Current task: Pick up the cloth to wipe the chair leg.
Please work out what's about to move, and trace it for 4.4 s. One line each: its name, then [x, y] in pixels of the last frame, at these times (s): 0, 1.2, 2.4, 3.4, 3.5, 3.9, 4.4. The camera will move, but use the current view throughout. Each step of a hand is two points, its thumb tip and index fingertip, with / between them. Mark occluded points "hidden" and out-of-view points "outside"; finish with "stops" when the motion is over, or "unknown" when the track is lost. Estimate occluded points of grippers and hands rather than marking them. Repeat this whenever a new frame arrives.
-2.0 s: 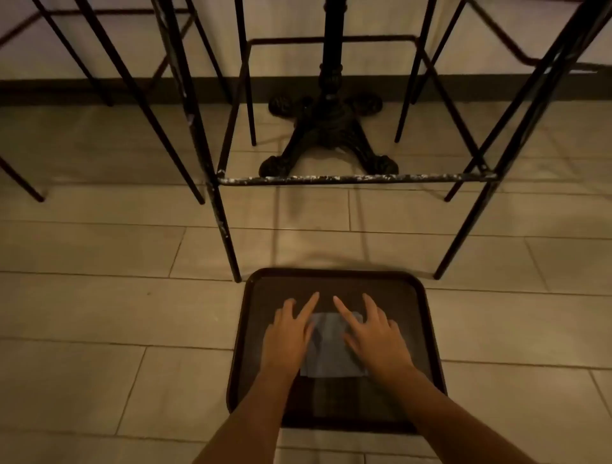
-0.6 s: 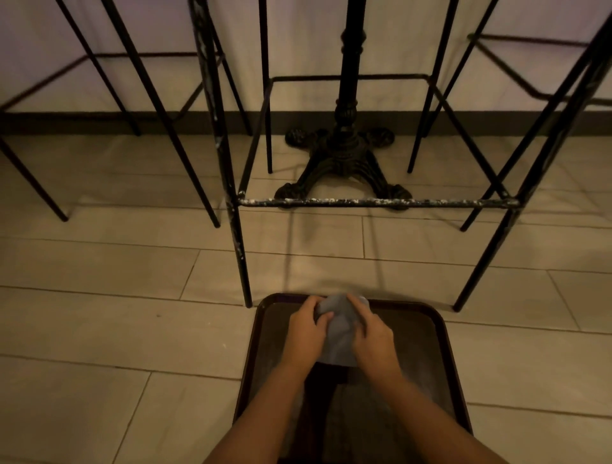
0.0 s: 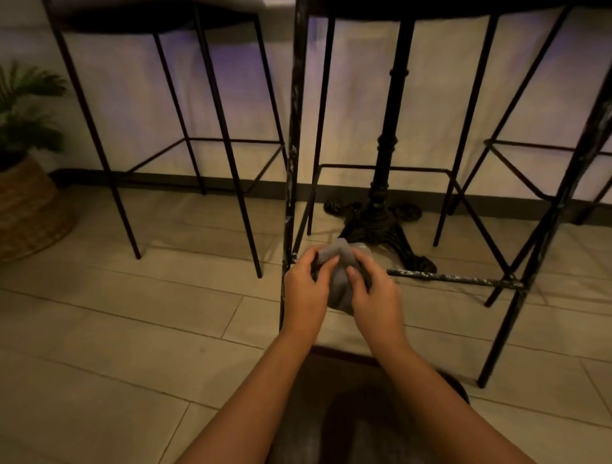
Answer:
gray cloth: [341, 274] outside outside outside outside outside outside
left hand: [334, 255]/[336, 246] outside outside outside outside outside outside
right hand: [349, 267]/[349, 245] outside outside outside outside outside outside

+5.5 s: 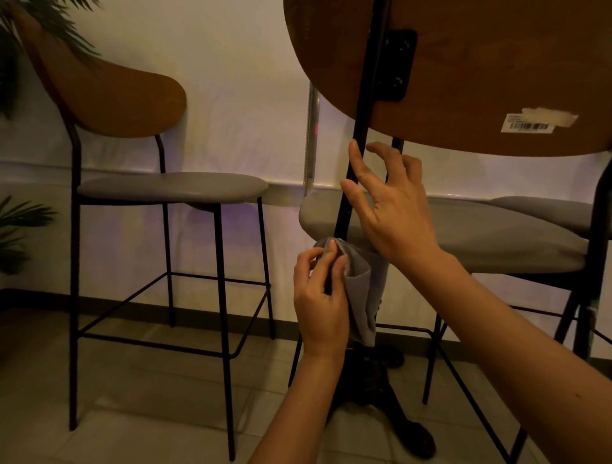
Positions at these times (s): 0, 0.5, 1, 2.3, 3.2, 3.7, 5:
gray cloth: [360, 285] [353, 286] [353, 285] [346, 305] [346, 309] [351, 305] [317, 301]
left hand: [346, 258]/[338, 242] [349, 269]/[334, 249] [346, 263]/[328, 237] [341, 293]/[332, 265] [336, 286]/[324, 260] [339, 270]/[334, 259] [331, 379]/[304, 341]
right hand: [348, 179]/[355, 140] [342, 182]/[353, 140] [342, 209]/[354, 163] [340, 222]/[354, 176] [367, 225]/[383, 184] [357, 306]/[362, 286] [330, 287]/[333, 264]

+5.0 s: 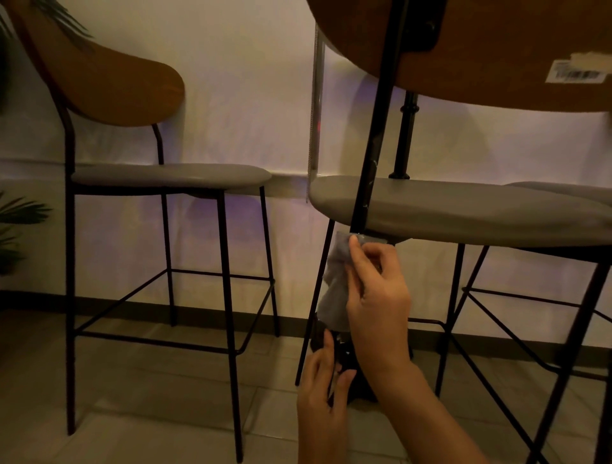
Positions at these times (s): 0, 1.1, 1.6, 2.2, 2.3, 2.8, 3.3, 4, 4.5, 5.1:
gray cloth: [338, 282] [333, 265] [330, 297] [321, 351] [320, 370] [318, 363] [352, 356] [355, 345] [353, 362] [344, 397]
left hand: [358, 366]/[325, 325] [340, 388]/[324, 358] [325, 410]/[318, 381] [325, 419]/[322, 401] [322, 417]/[324, 405] [310, 420]/[296, 394] [342, 352]/[326, 325] [346, 334]/[332, 314] [340, 348]/[335, 337] [333, 385]/[328, 369]
right hand: [352, 266]/[355, 240] [345, 240]/[349, 218] [338, 279]/[342, 256] [326, 337]/[324, 320] [325, 352]/[324, 332] [324, 343]/[325, 329] [345, 329]/[332, 312] [348, 268]/[346, 234] [346, 270]/[346, 233] [343, 273]/[346, 233]

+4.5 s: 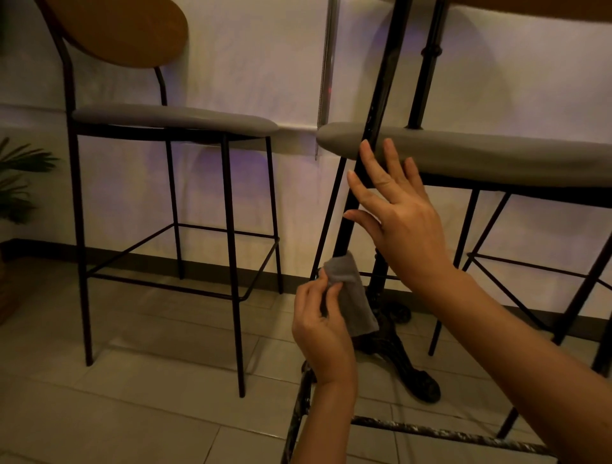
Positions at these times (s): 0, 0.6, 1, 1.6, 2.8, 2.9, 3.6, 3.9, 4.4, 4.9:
gray cloth: [352, 297] [341, 329] [341, 327] [341, 328] [332, 369] [333, 357] [327, 384] [325, 398] [328, 378] [320, 404]
left hand: [340, 283]/[336, 273] [330, 316]/[327, 303] [327, 321]/[325, 308] [329, 322]/[325, 310] [316, 361]/[318, 354] [319, 349]/[322, 343] [310, 377]/[314, 370] [308, 389]/[310, 382] [312, 370]/[317, 364] [302, 393]/[308, 391]
right hand: [350, 205]/[353, 167] [347, 209]/[352, 166] [346, 217]/[352, 165] [344, 215]/[351, 164] [331, 255]/[338, 205] stops

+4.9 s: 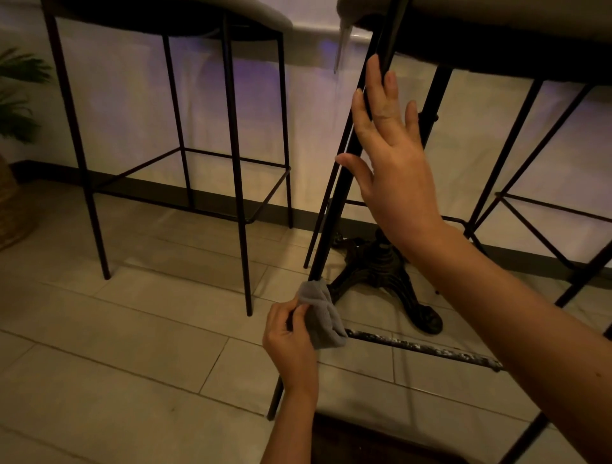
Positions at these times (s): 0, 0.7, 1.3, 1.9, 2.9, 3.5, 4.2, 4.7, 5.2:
gray cloth: [321, 315] [320, 323] [312, 346] [314, 341] [314, 339] [305, 357] [302, 369] [303, 361] [302, 363]
left hand: [304, 304]/[310, 302] [303, 313]/[307, 310] [293, 336]/[299, 333] [296, 331]/[302, 329] [305, 324]/[299, 312] [294, 342]/[296, 341] [292, 354]/[293, 346] [294, 350]/[294, 342] [293, 352]/[293, 348]
right hand: [346, 152]/[360, 85] [333, 191]/[351, 125] [316, 265]/[326, 210] [317, 262]/[327, 210] [317, 263]/[325, 214] stops

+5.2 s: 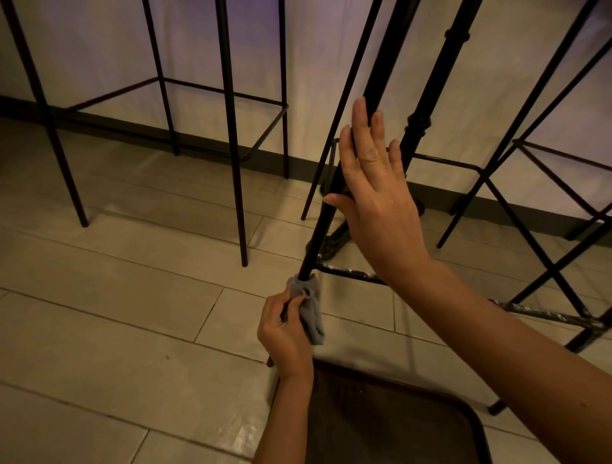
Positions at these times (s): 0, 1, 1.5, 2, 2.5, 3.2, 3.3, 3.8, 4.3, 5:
gray cloth: [309, 308] [322, 272] [326, 259] [332, 266] [348, 269] [329, 278] [324, 279] [329, 275] [315, 289] [331, 273]
left hand: [298, 297]/[299, 293] [309, 254]/[315, 251] [312, 238]/[318, 234] [316, 249]/[314, 251] [305, 212]/[302, 198] [327, 218]/[327, 199] [326, 218]/[326, 198] [309, 249]/[308, 231] [285, 271]/[277, 259] [316, 272]/[305, 255]
right hand: [334, 193]/[351, 123] [335, 193]/[351, 122] [334, 195]/[349, 125] [331, 280]/[344, 228] [357, 248]/[347, 227] [321, 279]/[323, 242] [327, 277]/[319, 250] [337, 254]/[337, 230] [315, 274]/[327, 262] [328, 203]/[345, 179]

